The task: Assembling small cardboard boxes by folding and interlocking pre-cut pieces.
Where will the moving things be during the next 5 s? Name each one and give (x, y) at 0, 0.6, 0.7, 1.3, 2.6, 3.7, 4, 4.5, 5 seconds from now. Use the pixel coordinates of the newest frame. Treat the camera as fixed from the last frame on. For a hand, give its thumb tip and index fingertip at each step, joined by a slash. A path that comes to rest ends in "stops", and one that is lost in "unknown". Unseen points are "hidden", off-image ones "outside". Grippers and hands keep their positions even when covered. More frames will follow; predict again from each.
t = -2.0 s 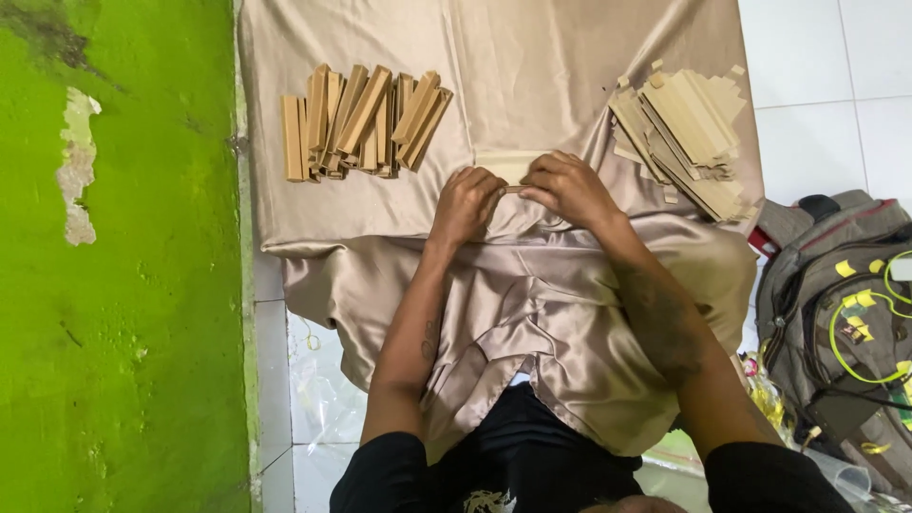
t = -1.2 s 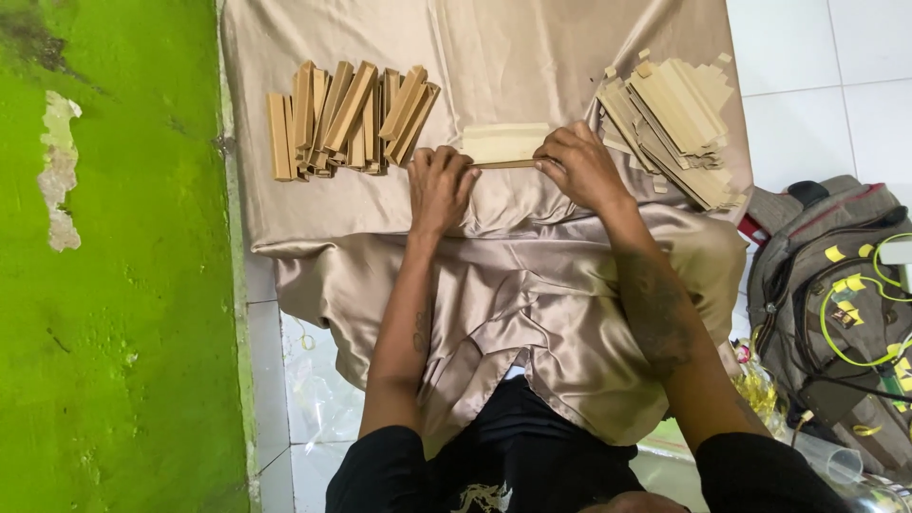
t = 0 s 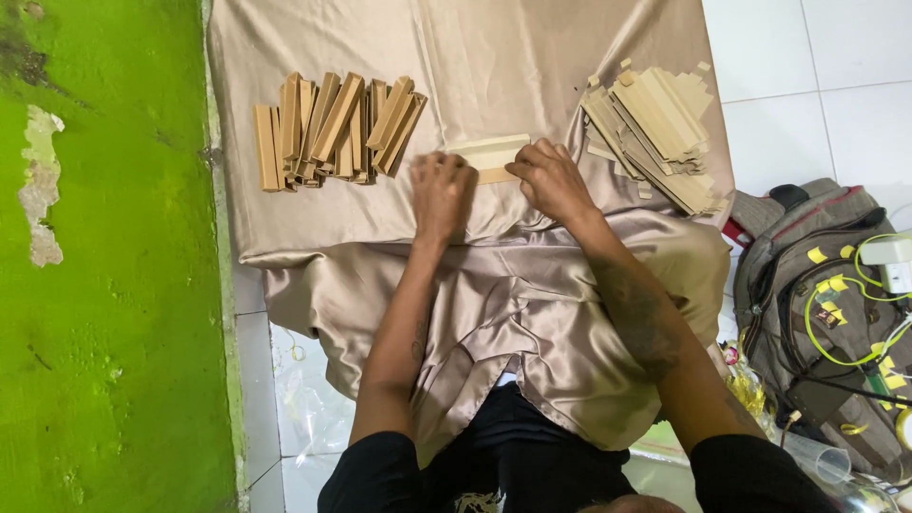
left hand: (468, 182)/(471, 179) (481, 184)/(482, 180) (482, 186)/(482, 182) (484, 199)/(482, 190) (477, 186)/(471, 188) (467, 185)/(471, 184) (467, 178)/(468, 175) (466, 185)/(471, 180) (490, 208)/(484, 175)
right hand: (522, 178)/(511, 173) (505, 184)/(503, 180) (504, 185)/(498, 180) (523, 189)/(519, 183) (501, 178)/(500, 178) (499, 176)/(503, 177) (499, 176)/(501, 171) (510, 169)/(506, 171) (504, 189)/(501, 178)

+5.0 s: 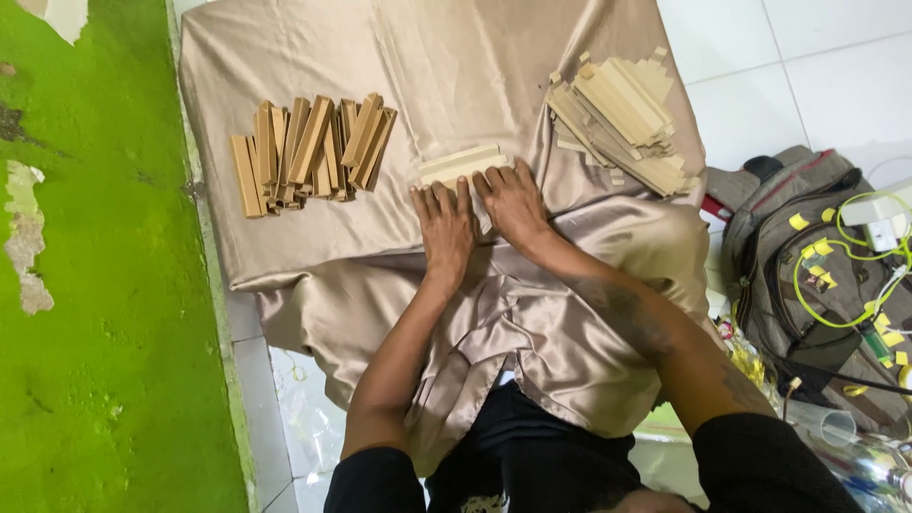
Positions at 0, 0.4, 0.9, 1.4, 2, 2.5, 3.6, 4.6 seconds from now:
tan cardboard box blank: (463, 170) (464, 169) (475, 188) (469, 178) (468, 172) (462, 170) stops
left hand: (470, 210)/(461, 178) (476, 193)/(460, 170) (456, 203)/(470, 174) (453, 193)/(458, 187) (456, 191)/(457, 182) (442, 182)/(444, 182) (466, 194)/(442, 169) (477, 218)/(468, 210)
right hand: (482, 190)/(478, 179) (480, 208)/(480, 180) (492, 191)/(471, 176) (483, 176)/(487, 174) (482, 179)/(485, 179) (485, 171)/(484, 171) (491, 185)/(490, 165) (494, 208)/(478, 189)

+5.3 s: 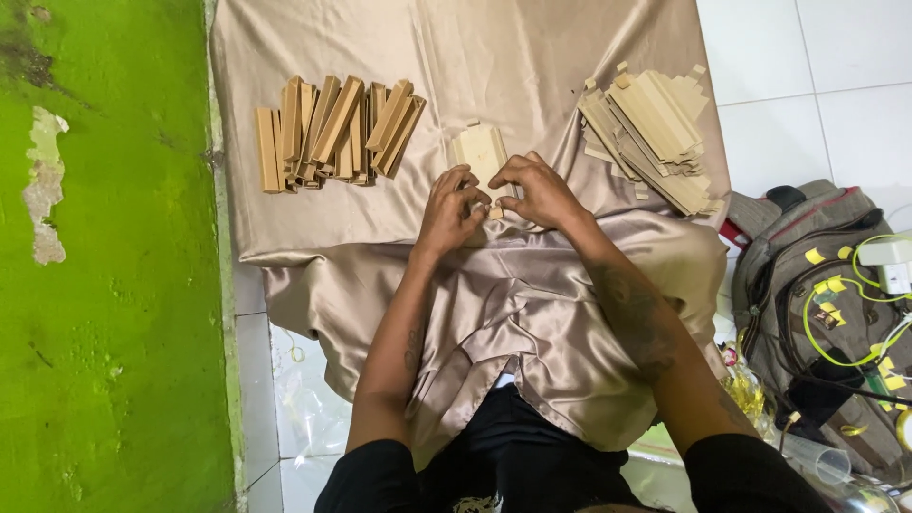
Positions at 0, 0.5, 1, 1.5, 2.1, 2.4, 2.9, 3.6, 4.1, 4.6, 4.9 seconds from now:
tan cardboard box blank: (484, 165) (496, 203) (495, 208) (494, 211) (495, 208) (495, 209) (498, 211) (499, 211) (497, 212) (487, 192) (481, 167)
left hand: (484, 210)/(485, 205) (483, 186)/(477, 186) (478, 195)/(471, 155) (484, 192)/(477, 170) (484, 190)/(479, 178) (484, 191)/(480, 178) (488, 190)/(491, 173) (487, 185)/(485, 175) (485, 188)/(488, 173) (462, 174)/(455, 158) (483, 186)/(485, 185)
right hand: (502, 204)/(496, 192) (494, 208)/(487, 193) (496, 183)/(491, 164) (497, 169)/(496, 165) (498, 183)/(500, 176) (493, 191)/(498, 174) (502, 184)/(495, 162) (500, 168)/(496, 163) (497, 189)/(495, 184) (499, 258)/(493, 218) (492, 216)/(491, 201)

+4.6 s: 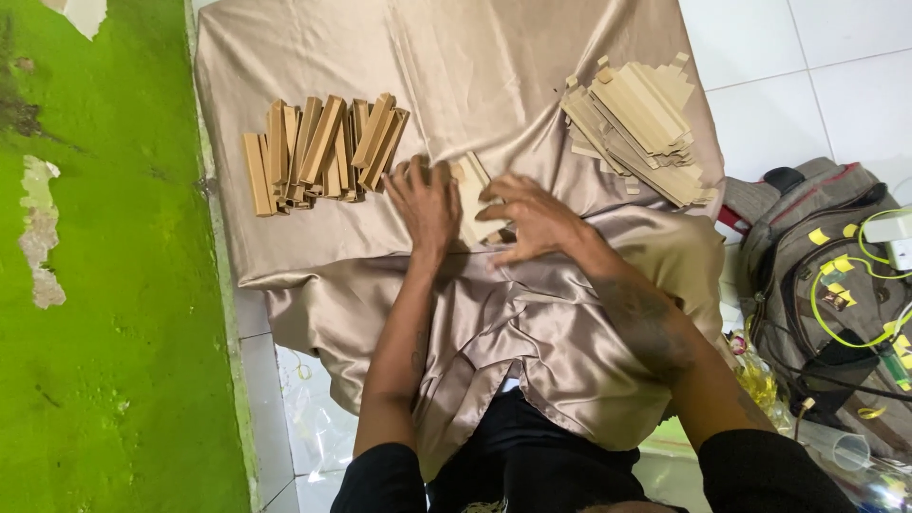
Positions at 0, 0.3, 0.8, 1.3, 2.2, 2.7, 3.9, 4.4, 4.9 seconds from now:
tan cardboard box blank: (476, 200) (469, 176) (464, 172) (463, 170) (464, 169) (472, 190) stops
left hand: (451, 183)/(443, 167) (471, 194)/(474, 192) (469, 218)/(467, 213) (472, 213)/(462, 217) (472, 210)/(474, 201) (489, 209)/(479, 203) (450, 208)/(431, 188) (435, 203)/(441, 193) (427, 198)/(434, 190)
right hand: (492, 265)/(484, 226) (484, 223)/(481, 208) (485, 215)/(481, 209) (486, 207)/(480, 195) (488, 225)/(489, 217) (504, 190)/(505, 187) (517, 178)/(507, 158) (511, 175)/(502, 167) (512, 166)/(506, 168)

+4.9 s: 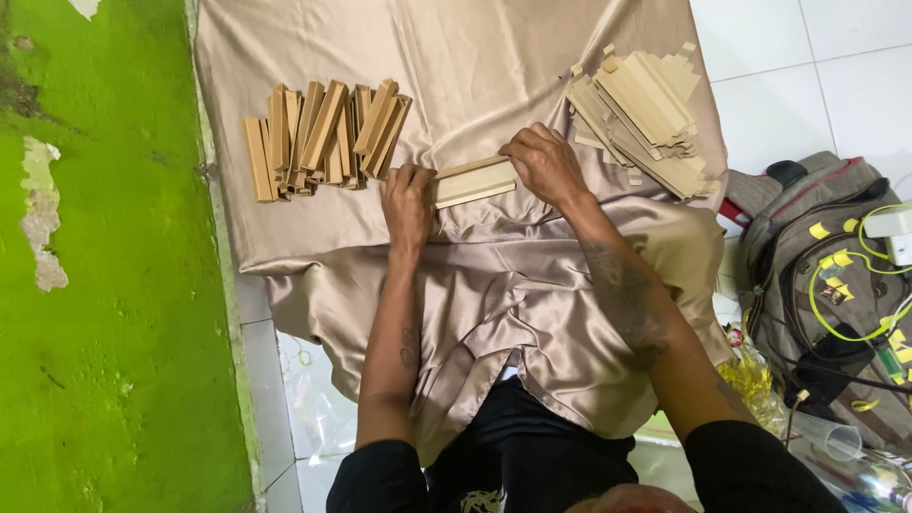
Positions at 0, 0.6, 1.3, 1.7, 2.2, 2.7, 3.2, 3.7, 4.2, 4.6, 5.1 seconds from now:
left hand: (428, 186)/(434, 178) (447, 181)/(445, 180) (446, 186)/(452, 176) (450, 186)/(453, 179) (456, 187)/(455, 184) (460, 185)/(458, 185) (464, 192)/(464, 174) (467, 183)/(461, 182) (461, 190)/(456, 184) (455, 187)/(450, 183) (450, 181)/(442, 181)
right hand: (514, 154)/(507, 156) (497, 170)/(497, 166) (496, 173)/(493, 164) (493, 169)/(497, 173) (498, 177)/(495, 178) (499, 184)/(499, 183) (485, 202)/(476, 177) (485, 185)/(483, 171) (484, 185)/(489, 177) (493, 172)/(497, 167) (501, 165)/(501, 163)

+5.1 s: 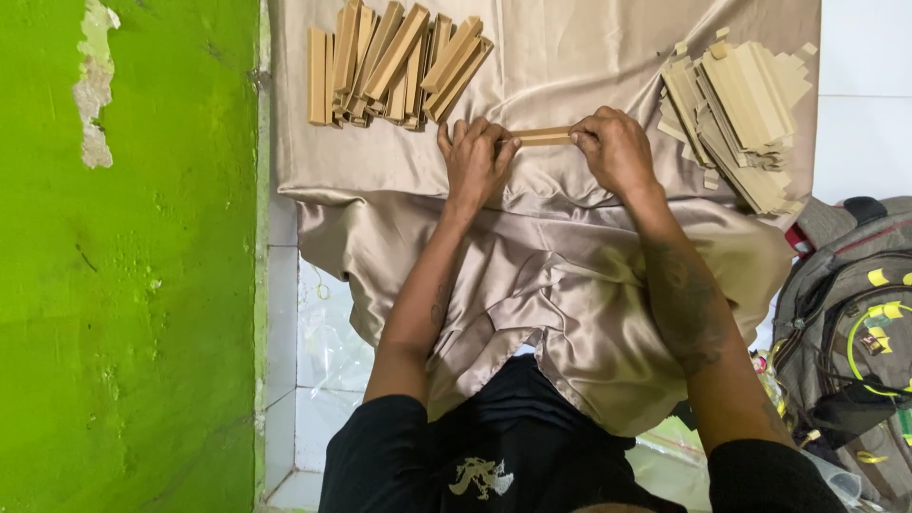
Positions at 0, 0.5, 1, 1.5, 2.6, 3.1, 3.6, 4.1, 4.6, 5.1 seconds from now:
tan cardboard box blank: (542, 137) (543, 132) (548, 117) (544, 123) (539, 130) (535, 132) (543, 146) (543, 148) (544, 150) (541, 156)
left hand: (515, 144)/(506, 142) (518, 128)/(502, 117) (545, 173)/(534, 156) (521, 174)/(534, 162) (535, 139)/(538, 128) (529, 132)/(523, 128) (530, 163)/(526, 99) (532, 167)/(527, 119) (530, 181)/(538, 131) (538, 214)/(540, 139)
right hand: (573, 138)/(572, 136) (571, 132)/(589, 115) (543, 140)/(542, 120) (552, 183)/(543, 158) (547, 144)/(546, 121) (547, 148)/(537, 109) (552, 149)/(565, 86) (559, 123)/(551, 105) (556, 152)/(542, 128) (552, 211)/(542, 138)

